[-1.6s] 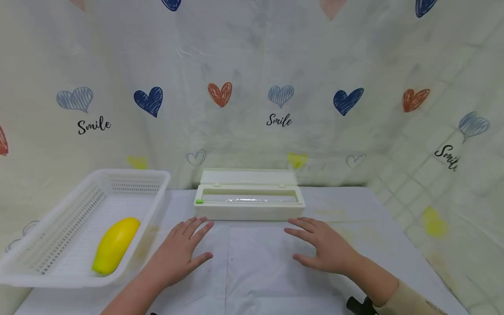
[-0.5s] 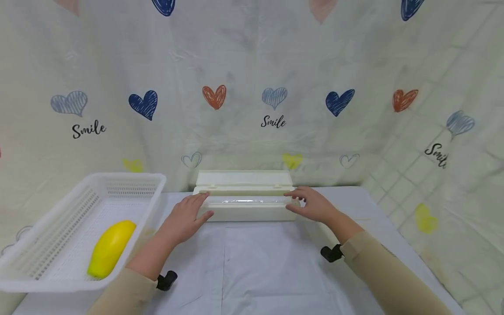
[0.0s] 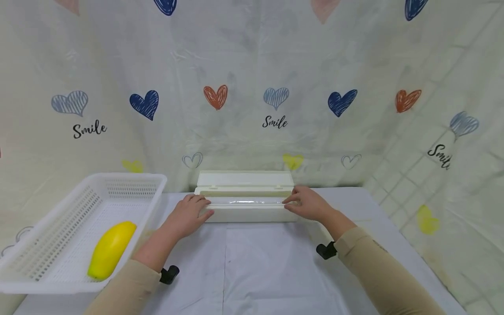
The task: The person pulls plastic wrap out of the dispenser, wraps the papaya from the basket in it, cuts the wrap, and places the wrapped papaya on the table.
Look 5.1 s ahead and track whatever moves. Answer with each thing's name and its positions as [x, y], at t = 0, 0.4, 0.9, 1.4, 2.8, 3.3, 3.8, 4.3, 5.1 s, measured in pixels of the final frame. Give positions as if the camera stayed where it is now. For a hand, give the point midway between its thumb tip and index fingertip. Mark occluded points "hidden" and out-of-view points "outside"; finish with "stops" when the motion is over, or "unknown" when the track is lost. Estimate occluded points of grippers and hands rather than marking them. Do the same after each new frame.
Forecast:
clear plastic wrap: [247, 201] [248, 201] [248, 201] [248, 200] [248, 195] [248, 195] [249, 192] [248, 189] [249, 182]
left hand: [217, 208] [214, 207] [214, 203] [215, 201] [216, 191] [214, 188] [214, 184] [213, 179] [212, 167]
right hand: [291, 207] [291, 204] [293, 199] [292, 201] [295, 187] [297, 184] [299, 180] [301, 174] [306, 164]

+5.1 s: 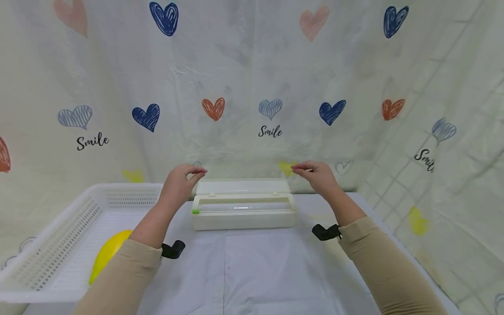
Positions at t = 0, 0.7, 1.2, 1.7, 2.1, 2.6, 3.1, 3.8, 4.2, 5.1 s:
clear plastic wrap: [247, 187] [248, 183] [248, 179] [249, 175] [249, 174] [251, 181] [251, 214] [249, 250] [248, 255] [247, 260]
left hand: [211, 174] [210, 164] [209, 156] [209, 150] [206, 147] [205, 162] [202, 226] [209, 296] [205, 313] [212, 304]
right hand: [300, 169] [303, 160] [306, 154] [310, 148] [312, 145] [320, 159] [326, 216] [313, 288] [310, 297] [303, 296]

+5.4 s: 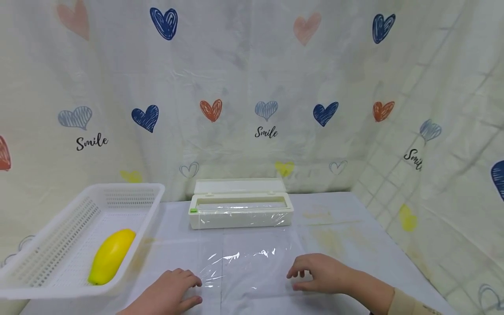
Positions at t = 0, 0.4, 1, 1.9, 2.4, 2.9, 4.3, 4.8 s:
yellow papaya: [112, 256] [112, 256] [112, 256] [112, 256] [113, 252] [113, 246] [209, 217] [241, 240]
left hand: [208, 297] [207, 295] [186, 280] [116, 240] [127, 245] [128, 243] [217, 219] [247, 240]
right hand: [298, 286] [300, 290] [298, 274] [295, 205] stops

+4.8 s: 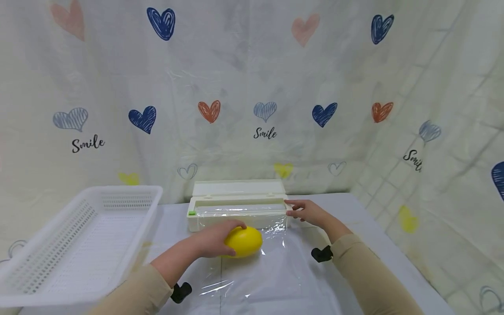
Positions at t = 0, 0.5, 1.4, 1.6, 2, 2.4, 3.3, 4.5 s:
clear plastic wrap: [248, 262] [248, 262] [248, 262] [248, 262] [248, 262] [244, 262] [244, 255] [244, 246]
left hand: [246, 243] [248, 244] [240, 247] [228, 267] [201, 302] [196, 305] [199, 293] [205, 281]
right hand: [292, 208] [292, 208] [295, 221] [292, 240] [291, 273] [292, 278] [298, 267] [295, 253]

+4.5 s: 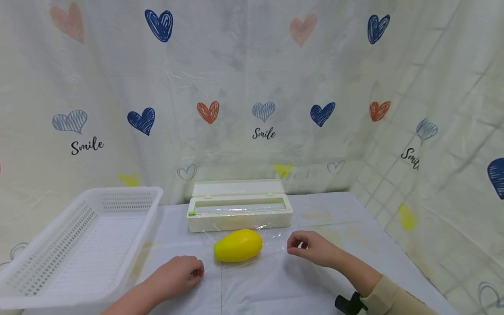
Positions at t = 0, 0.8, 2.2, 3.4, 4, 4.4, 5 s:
yellow papaya: [238, 246] [237, 236] stops
clear plastic wrap: [243, 246] [243, 234] [243, 234] [246, 237] [241, 235] stops
left hand: [206, 281] [206, 245] [211, 240] [233, 251] [238, 246] [236, 240] [237, 234]
right hand: [295, 252] [295, 237] [288, 230] [287, 222] [261, 242] [257, 238] [256, 233]

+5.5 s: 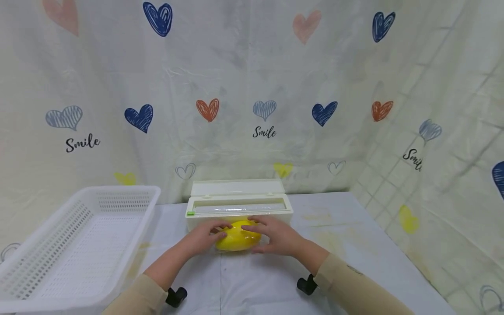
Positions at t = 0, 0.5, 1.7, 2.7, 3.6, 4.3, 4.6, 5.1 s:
yellow papaya: [238, 235] [239, 235] [239, 231] [239, 225] [240, 216] [238, 215] [238, 212] [238, 198]
clear plastic wrap: [239, 233] [240, 232] [240, 228] [240, 223] [240, 215] [239, 214] [239, 211] [239, 199]
left hand: [236, 233] [236, 231] [240, 236] [241, 226] [241, 223] [239, 217] [239, 214] [239, 200]
right hand: [254, 242] [254, 241] [254, 228] [251, 231] [250, 215] [256, 217] [255, 214] [256, 200]

